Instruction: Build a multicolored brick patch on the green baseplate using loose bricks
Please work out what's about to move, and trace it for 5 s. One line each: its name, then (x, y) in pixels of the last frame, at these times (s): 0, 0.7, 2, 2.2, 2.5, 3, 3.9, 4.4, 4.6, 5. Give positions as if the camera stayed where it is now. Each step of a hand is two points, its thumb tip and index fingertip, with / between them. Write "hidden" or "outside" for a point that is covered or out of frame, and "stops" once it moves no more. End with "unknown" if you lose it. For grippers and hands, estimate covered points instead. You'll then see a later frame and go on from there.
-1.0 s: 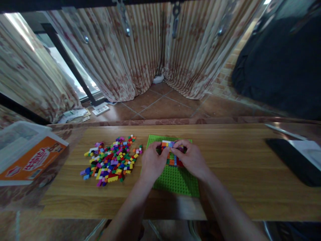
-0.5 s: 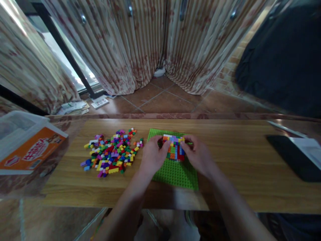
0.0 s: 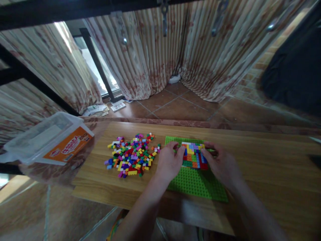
yellow brick: hidden hidden (202, 152) (198, 151) (192, 151) (195, 152) stops
left hand: (183, 147)/(182, 146) (138, 134)/(140, 132) (177, 147)/(180, 145) (181, 149)/(184, 147) (182, 151)/(185, 149) (182, 153)/(186, 151) (184, 156)/(185, 153) (177, 149)/(180, 145) (172, 144)/(175, 141) (122, 129)/(132, 130)
right hand: (203, 149)/(203, 144) (151, 173)/(147, 171) (206, 154)/(203, 154) (202, 153)/(198, 153) (198, 152)/(195, 152) (201, 146)/(200, 143) (195, 147)/(195, 143) (199, 146)/(197, 141) (190, 151)/(186, 145) (150, 162)/(146, 159)

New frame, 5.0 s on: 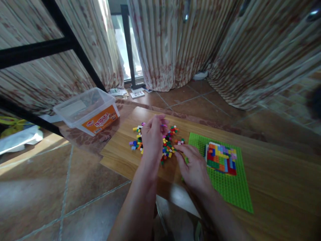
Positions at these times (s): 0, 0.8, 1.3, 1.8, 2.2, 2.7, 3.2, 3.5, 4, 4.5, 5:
small blue brick: hidden hidden hidden (255, 156) (245, 156) (236, 156) (233, 156) (233, 156) (233, 155) hidden hidden
small dark green brick: hidden (180, 142) (206, 146) (225, 153) (216, 149) hidden hidden hidden hidden (236, 154) (241, 157)
left hand: (160, 113)/(166, 117) (172, 122)/(172, 123) (205, 148)/(210, 149) (225, 155)/(228, 156) (217, 151)/(218, 151) (220, 150)/(221, 150) (219, 150)/(220, 151) (219, 151)/(220, 151) (229, 152)/(227, 150) (242, 155)/(235, 155) (249, 157)/(240, 160)
right hand: (177, 152)/(172, 149) (183, 144)/(179, 142) (209, 149)/(203, 150) (256, 157)/(249, 157) (245, 157)/(238, 156) (237, 158)/(233, 155) (234, 157)/(233, 156) (233, 156)/(233, 156) (235, 156)/(233, 156) (250, 158)/(246, 152) (242, 160)/(237, 153)

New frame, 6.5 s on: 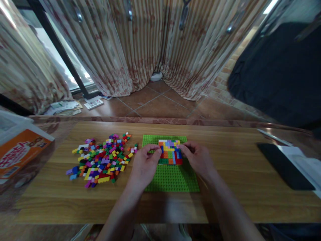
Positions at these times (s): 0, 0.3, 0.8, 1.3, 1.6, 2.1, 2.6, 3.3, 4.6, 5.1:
small green brick: hidden hidden (136, 145) (136, 145) (134, 148) (139, 142) (165, 150) (179, 147) hidden hidden
left hand: (161, 151)/(162, 149) (161, 150)/(161, 149) (132, 146)/(135, 144) (135, 152)/(136, 148) (133, 150)/(136, 150) (137, 144)/(140, 142) (168, 154)/(166, 147) (155, 144)/(153, 143) (156, 153)/(160, 155) (154, 153)/(159, 153)
right hand: (180, 145)/(179, 150) (178, 145)/(179, 151) (181, 144)/(178, 152) (182, 141)/(180, 152) (182, 142)/(179, 151) (188, 137)/(185, 143) (167, 154)/(158, 150) (180, 149)/(178, 147) (167, 148)/(168, 149) (165, 149)/(168, 150)

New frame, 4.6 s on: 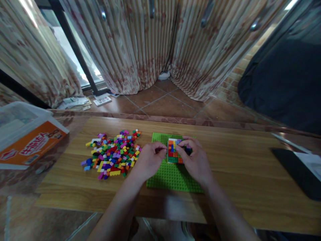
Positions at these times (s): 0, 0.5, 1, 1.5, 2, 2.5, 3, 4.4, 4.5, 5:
small yellow brick: hidden hidden hidden hidden hidden hidden hidden (166, 147) (171, 148) (178, 147)
left hand: (166, 151)/(169, 153) (164, 151)/(169, 151) (165, 151)/(169, 150) (169, 152)/(172, 150) (169, 152)/(172, 151) (168, 152)/(172, 150) (169, 153)/(172, 150) (165, 150)/(167, 150) (170, 151)/(172, 150) (171, 150)/(176, 147)
right hand: (178, 147)/(179, 147) (176, 148)/(178, 149) (176, 147)/(178, 149) (179, 144)/(178, 148) (177, 147)/(177, 145) (171, 147)/(176, 145) (171, 147)/(176, 146) (183, 142)/(180, 144) (179, 146)/(175, 144) (183, 149)/(180, 150)

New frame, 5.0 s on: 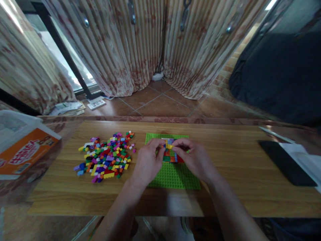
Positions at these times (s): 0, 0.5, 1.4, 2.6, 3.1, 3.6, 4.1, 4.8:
small pink brick: hidden hidden hidden hidden hidden hidden (113, 148) (152, 145)
left hand: (163, 149)/(167, 146) (158, 148)/(162, 146) (166, 147)/(163, 144) (169, 147)/(163, 145) (165, 150)/(162, 148) (109, 153)/(121, 143) (113, 151)/(118, 147) (152, 148)/(151, 143)
right hand: (174, 147)/(171, 148) (172, 150)/(171, 149) (171, 150)/(171, 151) (179, 143)/(176, 142) (175, 144)/(175, 143) (174, 144)/(175, 143) (174, 144)/(174, 143) (174, 140)/(170, 141)

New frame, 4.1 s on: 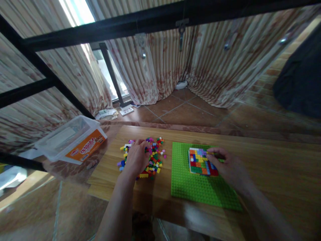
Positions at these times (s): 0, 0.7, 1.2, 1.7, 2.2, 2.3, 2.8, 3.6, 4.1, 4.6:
small pink brick: (147, 150) (188, 152) (203, 150) (203, 148) (194, 144) stops
left hand: (147, 153)/(151, 150) (189, 155)/(185, 150) (209, 155)/(203, 153) (207, 153)/(203, 152) (199, 148)/(194, 151) stops
right hand: (208, 155)/(206, 153) (210, 150)/(205, 151) (207, 156)/(201, 153) (215, 153)/(208, 152) (211, 162)/(208, 165) (211, 162)/(207, 165) (207, 161)/(202, 161) (209, 158)/(208, 160) stops

